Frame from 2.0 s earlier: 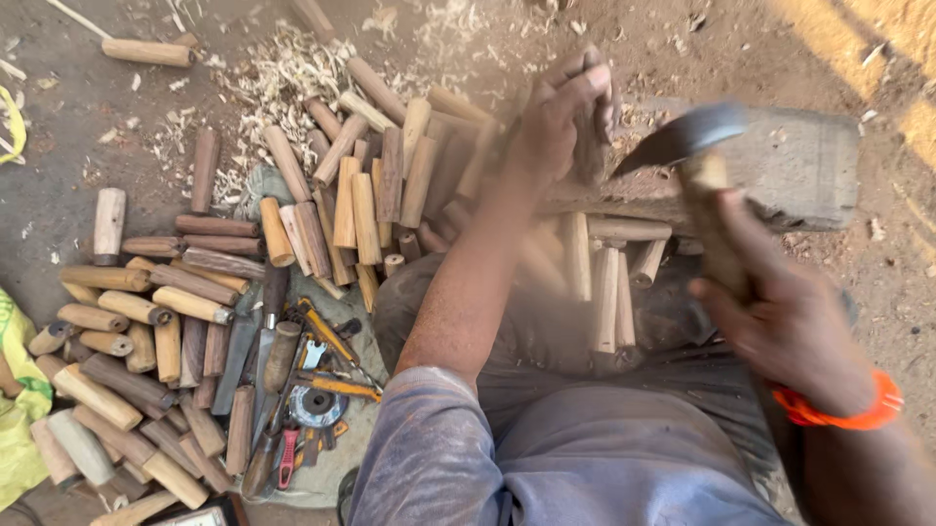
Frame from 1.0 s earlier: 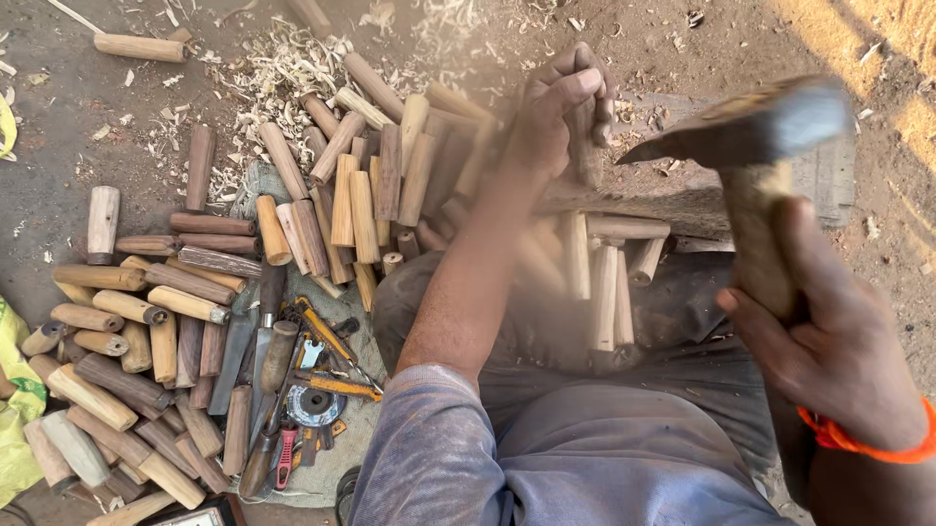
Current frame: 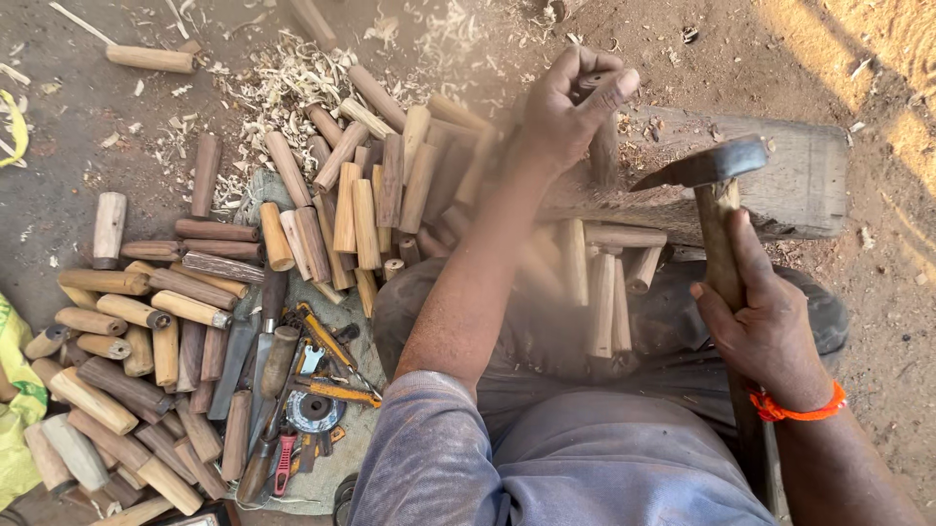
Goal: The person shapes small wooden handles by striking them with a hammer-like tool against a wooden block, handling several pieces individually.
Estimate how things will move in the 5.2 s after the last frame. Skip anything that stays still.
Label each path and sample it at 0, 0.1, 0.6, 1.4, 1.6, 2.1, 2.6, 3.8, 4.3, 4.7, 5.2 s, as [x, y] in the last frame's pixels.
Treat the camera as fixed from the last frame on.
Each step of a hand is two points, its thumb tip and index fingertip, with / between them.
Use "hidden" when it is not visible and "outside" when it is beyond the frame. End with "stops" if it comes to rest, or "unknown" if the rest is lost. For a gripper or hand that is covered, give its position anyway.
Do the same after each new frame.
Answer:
adze with wooden shaft: [721, 248] [716, 246] [682, 231] [702, 234] [719, 228] [722, 216] [674, 208] [737, 258] [737, 252] [724, 245] [770, 241]
dark brown wooden handle: [603, 139] [599, 137] [600, 129] [589, 136] [589, 132] [556, 168] [573, 139] hidden [598, 121] [608, 133] [609, 134]
left hand: [629, 86]/[615, 87] [620, 85]/[610, 87] [638, 104]/[628, 90] [620, 101]/[618, 89] [616, 88]/[598, 83] [563, 171]/[536, 133] [611, 172]/[570, 139] [547, 177]/[553, 154] [626, 36]/[597, 40] [635, 69]/[616, 68] [617, 74]/[609, 75]
right hand: [706, 289]/[751, 213] [696, 287]/[734, 209] [676, 287]/[689, 199] [687, 289]/[716, 201] [694, 277]/[732, 189] [698, 264]/[729, 187] [669, 260]/[676, 196] [715, 308]/[759, 227] [708, 314]/[754, 242] [709, 323]/[742, 241] [742, 317]/[770, 250]

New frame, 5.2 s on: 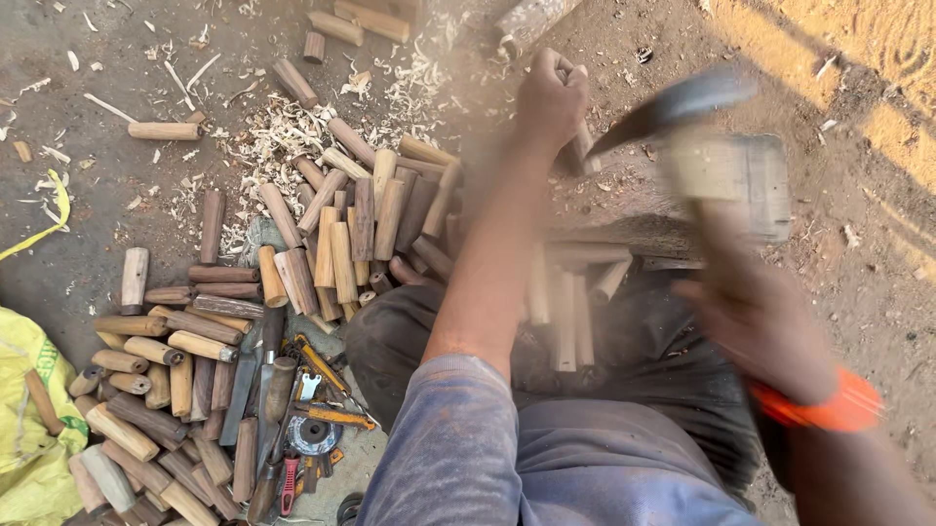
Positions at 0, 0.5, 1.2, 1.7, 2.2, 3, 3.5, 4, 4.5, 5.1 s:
adze with wooden shaft: [714, 219] [812, 211] [917, 270] [882, 217] [833, 205] [675, 215] [665, 225] [902, 217] [840, 215] [707, 215]
left hand: [576, 73]/[568, 76] [584, 73]/[571, 76] [607, 51]/[589, 58] [593, 56]/[584, 60] [587, 52]/[582, 50] [594, 51]/[581, 57] [598, 50]/[586, 58] [613, 62]/[593, 73] [608, 75]/[589, 77] [613, 39]/[596, 65]
right hand: [698, 300]/[713, 228] [697, 291]/[737, 199] [815, 314]/[855, 278] [757, 314]/[805, 219] [787, 308]/[851, 208] [672, 291]/[685, 219] [669, 287]/[686, 229] [792, 340]/[829, 259] [775, 314]/[856, 211] [702, 299]/[731, 213]

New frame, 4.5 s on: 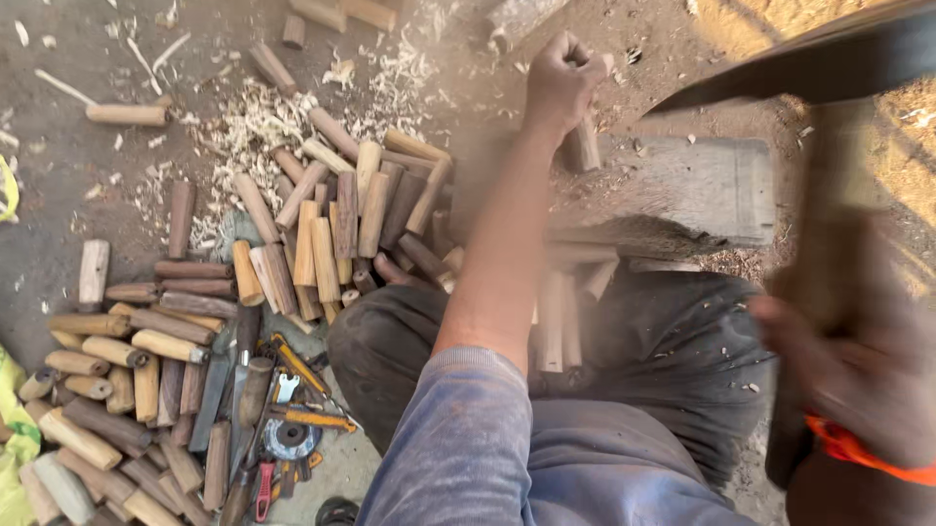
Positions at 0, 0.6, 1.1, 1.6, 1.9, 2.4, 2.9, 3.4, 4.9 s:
adze with wooden shaft: [834, 219] [700, 216] [663, 220] [658, 234] [751, 218] [718, 218] [661, 227] [913, 254] [666, 225]
left hand: [601, 73]/[582, 74] [607, 36]/[589, 62] [609, 46]/[583, 55] [613, 48]/[585, 56] [611, 46]/[586, 64] [614, 48]/[586, 62] [608, 49]/[580, 61] [602, 44]/[577, 58] [612, 53]/[584, 52]
right hand: [767, 316]/[849, 216] [693, 299]/[724, 215] [677, 304]/[697, 232] [663, 300]/[682, 223] [716, 302]/[759, 220] [705, 307]/[743, 224] [662, 299]/[681, 222] [768, 335]/[818, 261] [682, 309]/[708, 252]

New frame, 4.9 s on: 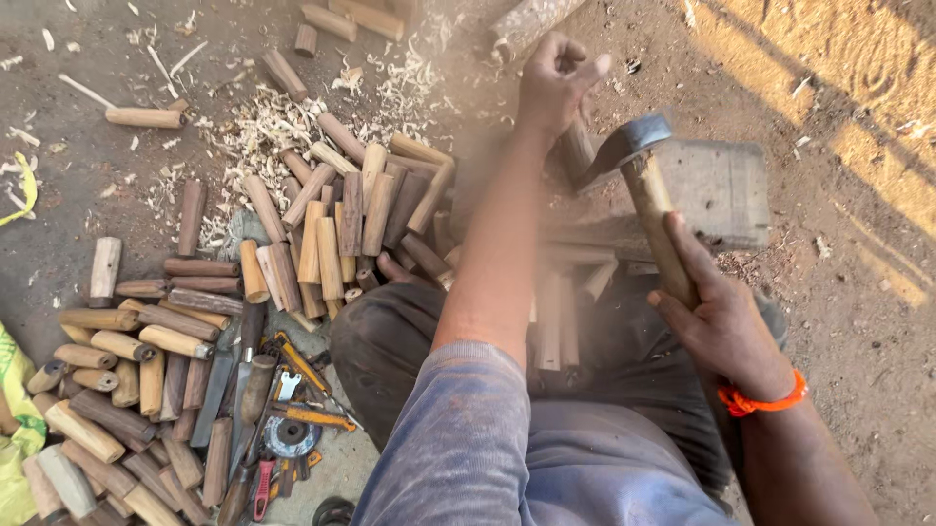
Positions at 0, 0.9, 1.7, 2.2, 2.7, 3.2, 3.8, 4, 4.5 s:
adze with wooden shaft: [661, 231] [752, 255] [737, 226] [734, 234] [732, 242] [728, 251] [748, 238] [745, 238] [755, 239]
dark brown wooden handle: [573, 134] [558, 173] [443, 286] [263, 329] hidden hidden hidden hidden hidden
pale wooden handle: hidden [544, 280] [544, 280] [544, 280] [544, 280] [544, 280] [544, 280] [544, 280] [589, 214]
left hand: [612, 64]/[585, 63] [563, 186]/[570, 157] [477, 350]/[425, 278] [275, 311]/[278, 300] [209, 408]/[198, 395] [490, 306]/[493, 280] [555, 288]/[559, 281] [559, 301]/[562, 296] [575, 183]/[568, 183]
right hand: [676, 314]/[702, 258] [698, 306]/[761, 259] [708, 252]/[714, 265] unknown

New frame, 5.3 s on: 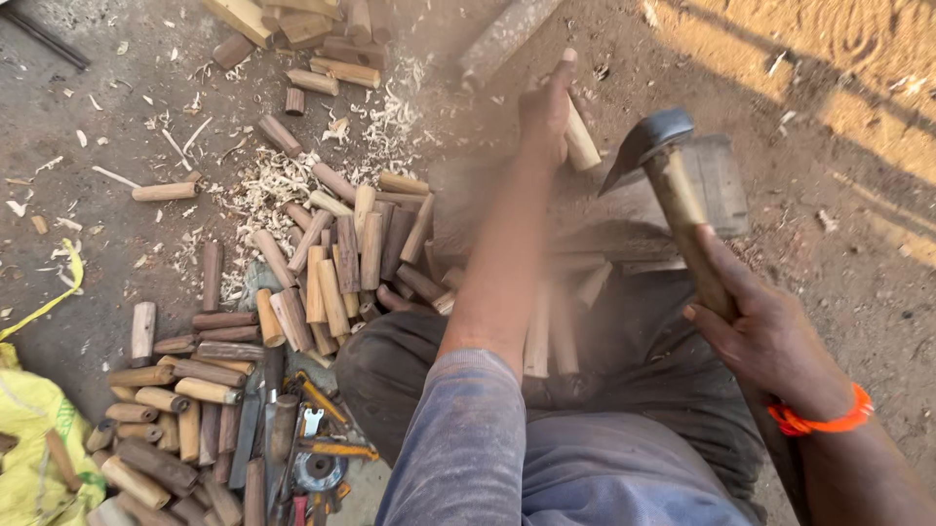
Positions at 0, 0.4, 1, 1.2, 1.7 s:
adze with wooden shaft: [690, 234] [901, 369] [822, 222] [699, 241] [894, 387]
left hand: [581, 57]/[572, 72] [593, 81]/[580, 83] [607, 84]/[588, 87] [597, 89]/[589, 86] [595, 96]/[579, 95]
right hand: [693, 318]/[712, 230] [713, 307]/[733, 233] [702, 301]/[720, 222] [683, 299]/[707, 217] [745, 324]/[783, 234]

